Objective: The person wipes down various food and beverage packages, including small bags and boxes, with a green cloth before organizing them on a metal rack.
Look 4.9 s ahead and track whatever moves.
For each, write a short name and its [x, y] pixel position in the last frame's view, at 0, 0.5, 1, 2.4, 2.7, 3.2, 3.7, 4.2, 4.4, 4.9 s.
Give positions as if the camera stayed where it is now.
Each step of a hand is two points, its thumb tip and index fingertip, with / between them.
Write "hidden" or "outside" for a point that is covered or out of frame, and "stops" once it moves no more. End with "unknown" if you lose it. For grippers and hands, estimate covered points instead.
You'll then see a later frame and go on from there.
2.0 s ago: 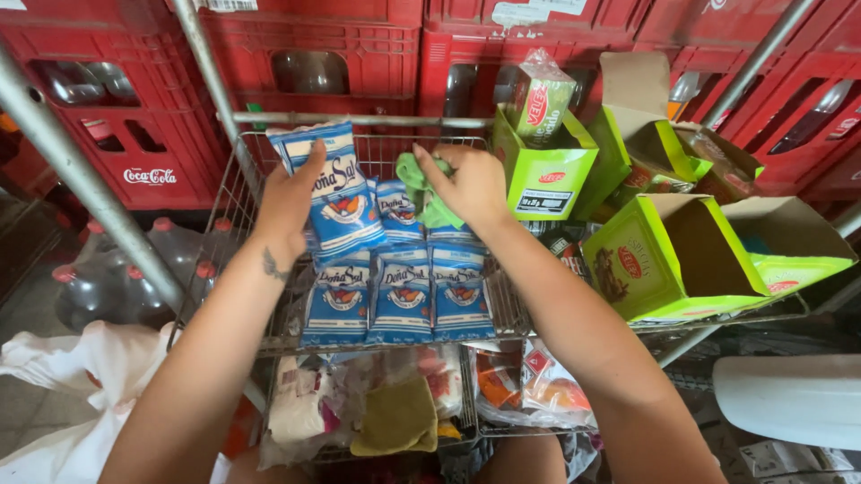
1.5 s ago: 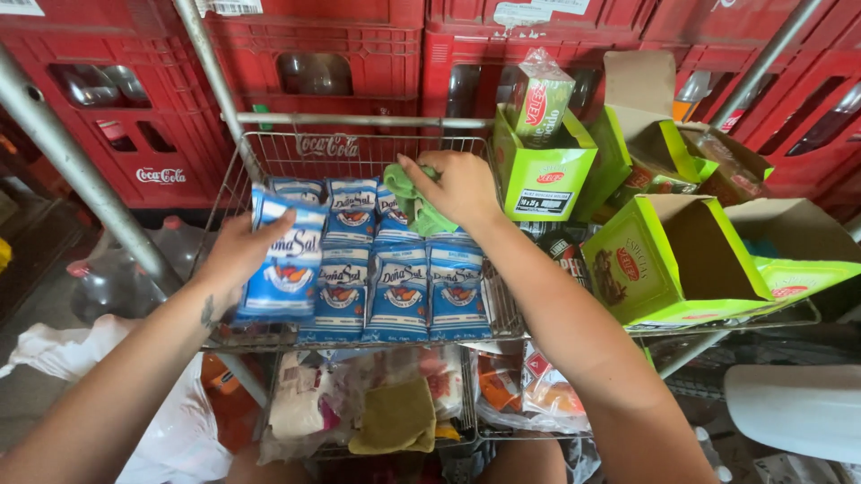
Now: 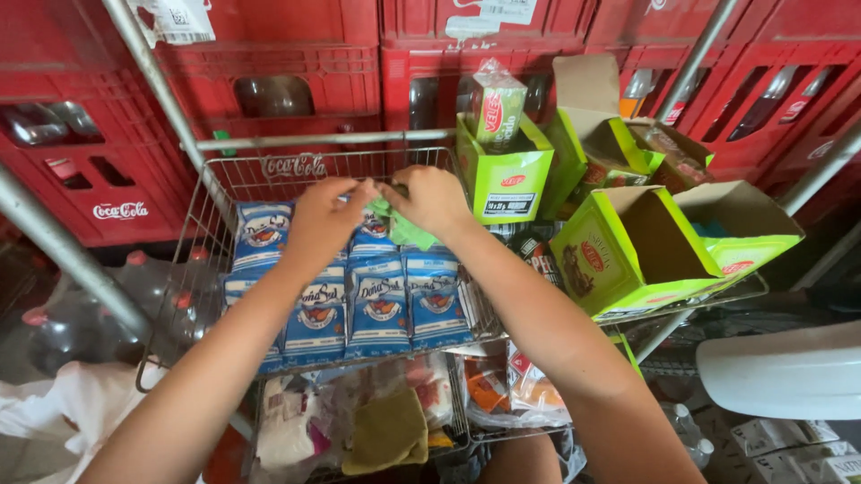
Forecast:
bright green cleaning cloth: [405, 223] [421, 273] [421, 273] [421, 273] [421, 273] [421, 273] [387, 284] [386, 121] [323, 159] [356, 114]
green Mate Cocido tea box: [495, 108] [495, 108] [525, 110] [438, 98] [417, 129] [371, 124] [371, 129] [391, 151] [399, 162] [385, 147]
left hand: [376, 185]/[373, 190] [399, 206]/[393, 192] [456, 245]/[434, 251] [445, 193]/[370, 105] [426, 202]/[367, 105] [370, 157]/[319, 103] [371, 167]/[308, 110] [393, 188]/[340, 129] [387, 188]/[364, 141] [401, 185]/[346, 128]
right hand: [380, 190]/[396, 195] [405, 170]/[414, 172] [490, 112]/[519, 71] [478, 91]/[493, 76] [458, 87]/[473, 114] [400, 141]/[442, 155] [424, 297]/[390, 265] [420, 127]/[423, 96] [365, 184]/[362, 130] [394, 130]/[384, 100]

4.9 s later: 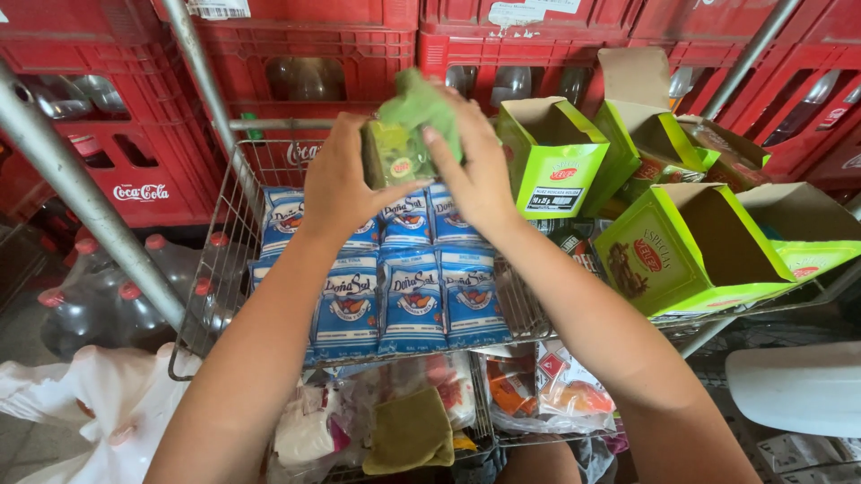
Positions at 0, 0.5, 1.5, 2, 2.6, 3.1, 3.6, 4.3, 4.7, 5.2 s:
bright green cleaning cloth: [421, 112] [443, 109] [443, 111] [486, 117] [504, 83] [475, 81] [321, 235] [317, 196] [285, 236] [391, 175]
green Mate Cocido tea box: [410, 148] [411, 144] [406, 138] [421, 143] [421, 135] [375, 160] [337, 231] [324, 229] [322, 224] [319, 209]
left hand: [426, 188]/[372, 126] [423, 178]/[369, 120] [408, 169]/[359, 113] [428, 183]/[377, 112] [410, 150]/[369, 84] [378, 200]/[316, 102] [358, 264]/[313, 217] [335, 259]/[289, 206] [343, 252]/[284, 208] [321, 249]/[269, 193]
right hand: [429, 131]/[417, 98] [446, 124]/[454, 87] [450, 128]/[448, 100] [459, 90]/[462, 103] [507, 78]/[502, 77] [476, 98]/[474, 84] [336, 236]/[309, 193] [334, 208]/[309, 178] [321, 240]/[284, 211] [377, 139]/[372, 175]

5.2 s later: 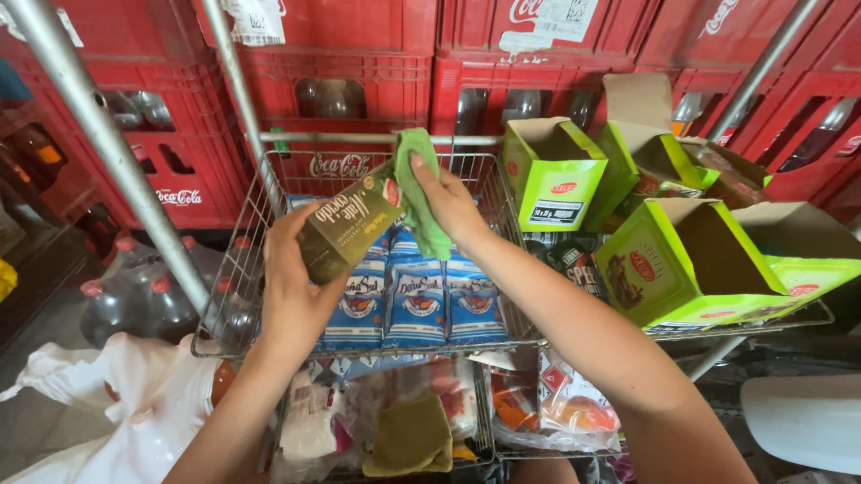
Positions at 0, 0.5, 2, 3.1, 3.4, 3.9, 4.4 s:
bright green cleaning cloth: [421, 192] [432, 213] [397, 187] [376, 218] [421, 203] [444, 237] [439, 251]
green Mate Cocido tea box: [352, 222] [381, 229] [363, 218] [359, 217] [364, 217] [367, 208] [379, 209]
left hand: [352, 258]/[311, 205] [371, 288]/[383, 245] [367, 261]/[322, 212] [365, 255]/[311, 215] [373, 259]/[322, 209] [354, 262]/[345, 203] [368, 275]/[375, 224]
right hand: [408, 160]/[401, 192] [373, 182]/[389, 179] [393, 202]/[383, 159] [376, 220]/[341, 185] [412, 185]/[415, 161] [407, 168]/[424, 197] [381, 179]/[388, 201]

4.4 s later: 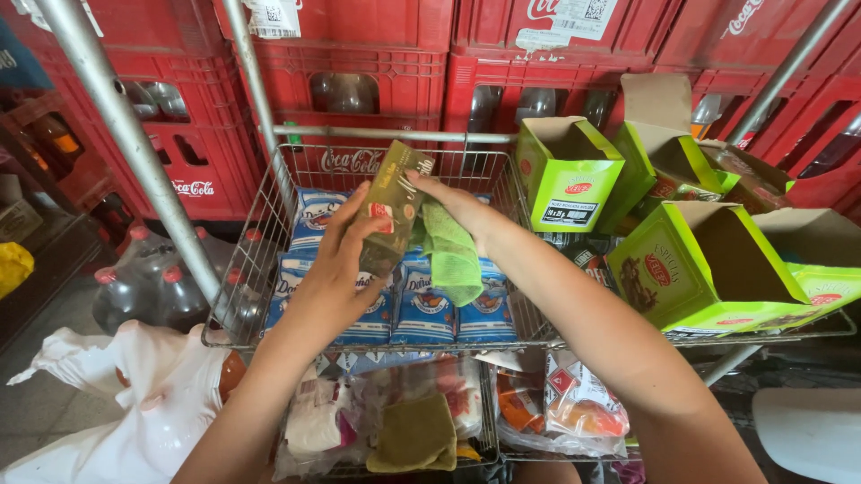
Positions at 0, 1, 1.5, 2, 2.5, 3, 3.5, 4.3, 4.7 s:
bright green cleaning cloth: [451, 250] [374, 232] [398, 196] [372, 235] [438, 207] [456, 241] [453, 228] [441, 218] [462, 197]
green Mate Cocido tea box: [391, 206] [380, 212] [371, 216] [372, 216] [366, 216] [375, 215] [384, 208] [373, 216] [354, 183]
left hand: [379, 272]/[388, 221] [367, 267]/[337, 209] [368, 265]/[343, 204] [364, 267]/[338, 210] [367, 263]/[336, 206] [373, 261]/[342, 205] [385, 265]/[345, 216] [384, 239]/[353, 184] [346, 208]/[354, 159]
right hand: [395, 176]/[400, 198] [352, 260]/[335, 187] [378, 191]/[383, 140] [367, 217]/[354, 169] [407, 162]/[430, 154] [418, 173]/[426, 195] [421, 164]/[428, 183] [407, 156]/[396, 147] [433, 146]/[438, 121]

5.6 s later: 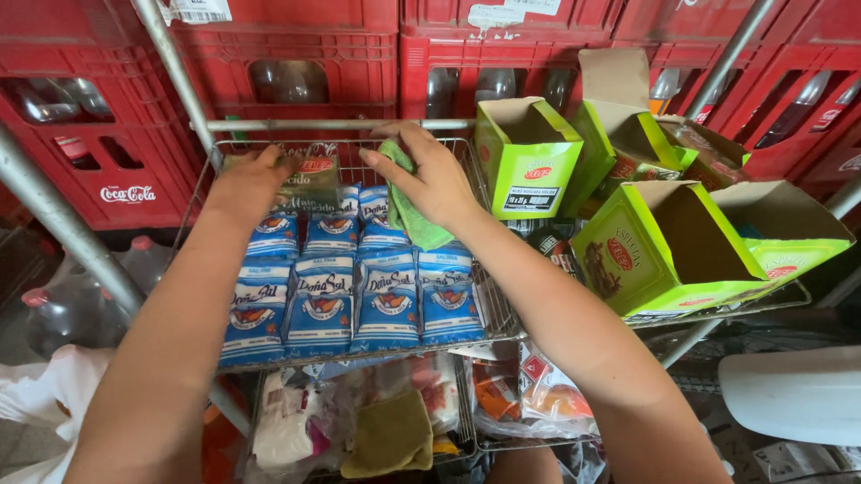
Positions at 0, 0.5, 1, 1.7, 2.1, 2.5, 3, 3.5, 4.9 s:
bright green cleaning cloth: [410, 202] [414, 206] [432, 254] [453, 252] [453, 252] [453, 252] [453, 252] [453, 252] [443, 134]
green Mate Cocido tea box: [640, 168] [640, 168] [640, 168] [640, 168] [640, 168] [665, 176] [702, 113] [533, 130] [389, 173]
left hand: [282, 202]/[287, 172] [324, 202]/[301, 152] [398, 206]/[382, 197] [407, 224]/[405, 216] [425, 229]/[417, 222] [430, 226]/[422, 222] [443, 220]/[425, 203] [454, 226]/[417, 139] [405, 203]/[370, 153]
right hand: [367, 156]/[372, 128] [364, 164]/[376, 150] [393, 238]/[401, 239] [438, 97]/[444, 115] [618, 113]/[641, 99] [624, 181]/[680, 164] [710, 71]/[785, 48] [614, 89]/[641, 79] [453, 127]/[477, 85]

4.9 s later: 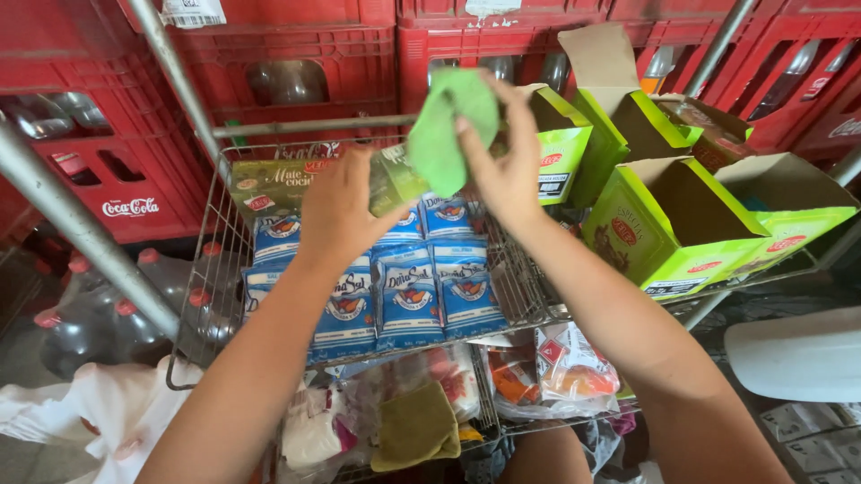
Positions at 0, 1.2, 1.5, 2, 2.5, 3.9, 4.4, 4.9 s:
bright green cleaning cloth: [451, 129] [404, 169] [463, 138] [459, 157] [475, 126] [394, 198] [461, 162] [469, 156]
green Mate Cocido tea box: [397, 172] [402, 156] [372, 139] [396, 139] [408, 167] [418, 155] [386, 127] [401, 152]
left hand: [412, 200]/[375, 152] [397, 189]/[363, 153] [374, 141]/[309, 128] [417, 195]/[319, 103] [415, 199]/[361, 155] [398, 190]/[360, 148] [372, 148]/[317, 126] [407, 189]/[337, 113]
right hand: [458, 121]/[480, 76] [415, 181]/[400, 136] [457, 120]/[465, 108] [433, 126]/[436, 136] [494, 116]/[499, 90] [410, 202]/[390, 168] [444, 127]/[462, 113] [440, 112]/[455, 133]

